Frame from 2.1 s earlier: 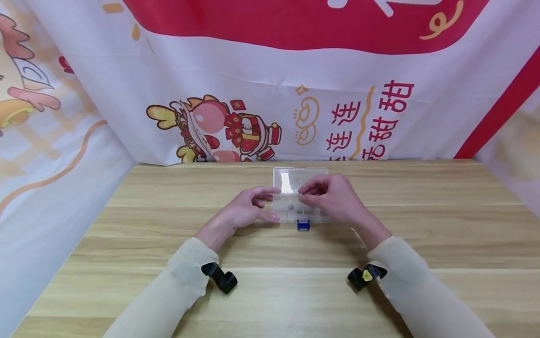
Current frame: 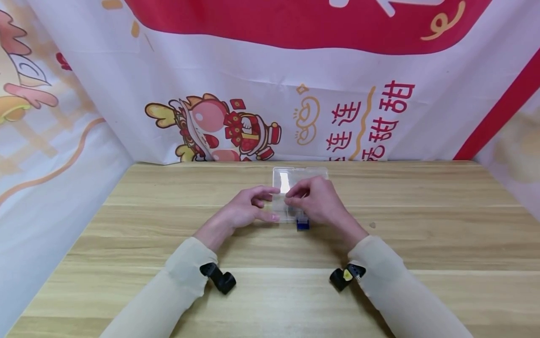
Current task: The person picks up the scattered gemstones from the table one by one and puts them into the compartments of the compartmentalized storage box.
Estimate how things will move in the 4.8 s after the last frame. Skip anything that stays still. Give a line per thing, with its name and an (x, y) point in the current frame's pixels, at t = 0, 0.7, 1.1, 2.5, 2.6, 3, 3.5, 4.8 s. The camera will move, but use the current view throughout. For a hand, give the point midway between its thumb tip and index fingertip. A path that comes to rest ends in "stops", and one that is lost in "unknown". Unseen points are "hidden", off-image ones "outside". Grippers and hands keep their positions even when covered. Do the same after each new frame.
right hand: (282, 200) (282, 202) (282, 202) (283, 201) (285, 199) (305, 192) (331, 196) (346, 228)

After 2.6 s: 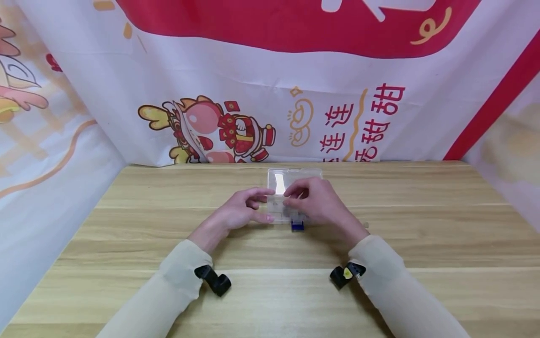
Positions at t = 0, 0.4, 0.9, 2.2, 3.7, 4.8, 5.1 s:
small grayish gemstone: hidden (346, 229) (346, 229) (346, 229) (336, 206) (326, 209) (323, 214)
right hand: (280, 200) (300, 193) (325, 197) (340, 228) (333, 208) (324, 210) (323, 211)

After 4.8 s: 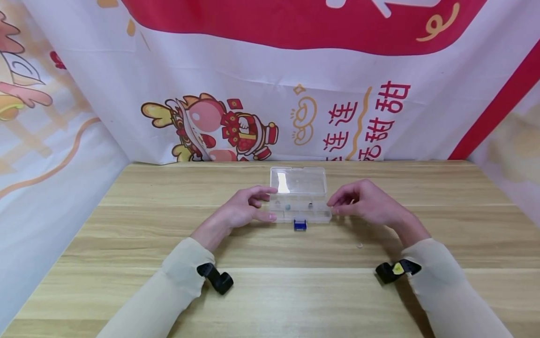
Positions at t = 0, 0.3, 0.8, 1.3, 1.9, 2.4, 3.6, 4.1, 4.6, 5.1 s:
right hand: (327, 209) (325, 210) (325, 211) (325, 211) (325, 211) (325, 211) (325, 211) (327, 210) (343, 208) (361, 220)

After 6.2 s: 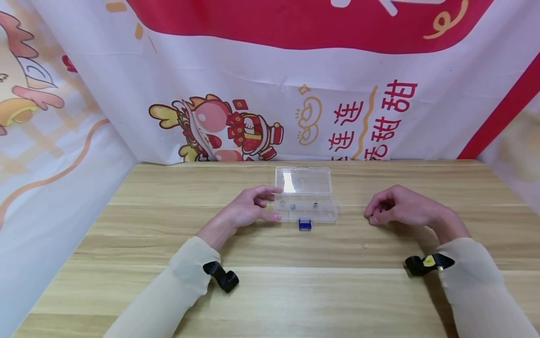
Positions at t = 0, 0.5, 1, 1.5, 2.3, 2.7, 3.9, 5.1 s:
small translucent gemstone: (368, 219) (356, 209) (346, 199) (335, 197) (327, 198) (325, 197) (315, 206) (314, 208)
right hand: (362, 218) (353, 209) (342, 201) (332, 198) (324, 198) (322, 198) (313, 207) (311, 209)

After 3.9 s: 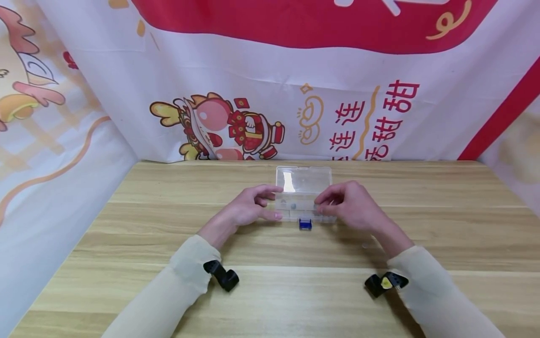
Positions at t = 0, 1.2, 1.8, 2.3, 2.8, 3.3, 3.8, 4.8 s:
right hand: (313, 207) (311, 208) (312, 209) (312, 210) (311, 210) (312, 211) (312, 211) (328, 208)

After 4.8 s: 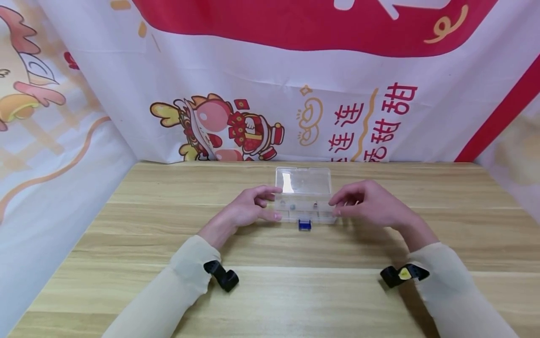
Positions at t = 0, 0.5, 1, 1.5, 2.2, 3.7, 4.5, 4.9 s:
small clear yellowish gemstone: (364, 246) (364, 246) (364, 246) (364, 246) (361, 245) (341, 211) (349, 222) (345, 231)
right hand: (327, 209) (339, 209) (355, 236) (358, 246) (356, 243) (340, 212) (347, 222) (343, 229)

